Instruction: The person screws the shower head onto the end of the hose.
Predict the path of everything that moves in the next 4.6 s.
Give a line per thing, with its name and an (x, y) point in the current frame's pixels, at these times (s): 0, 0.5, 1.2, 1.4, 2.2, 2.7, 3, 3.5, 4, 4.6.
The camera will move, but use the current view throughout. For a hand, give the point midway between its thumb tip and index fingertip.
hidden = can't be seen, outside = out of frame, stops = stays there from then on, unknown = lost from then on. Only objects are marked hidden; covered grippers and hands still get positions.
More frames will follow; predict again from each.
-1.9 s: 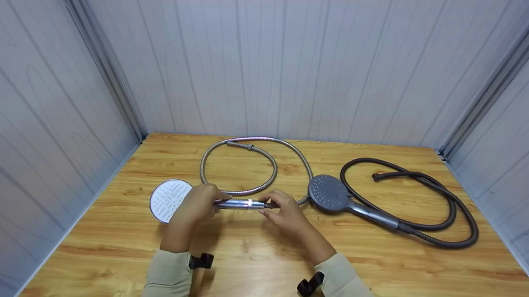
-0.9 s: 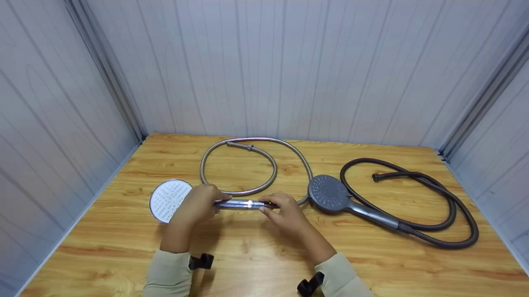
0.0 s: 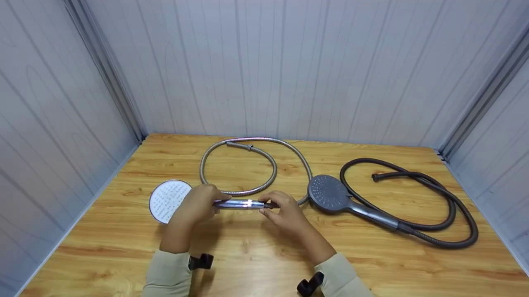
left hand: (222, 202) (222, 202) (221, 201) (218, 199) (213, 199) (214, 204) stops

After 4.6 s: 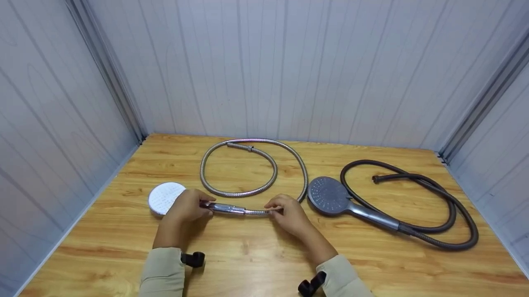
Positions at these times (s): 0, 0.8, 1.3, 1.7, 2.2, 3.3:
left hand: (210, 205) (214, 198) (222, 196) (229, 193) (232, 190) (238, 191)
right hand: (266, 208) (272, 200) (275, 197) (278, 196) (285, 193) (306, 191)

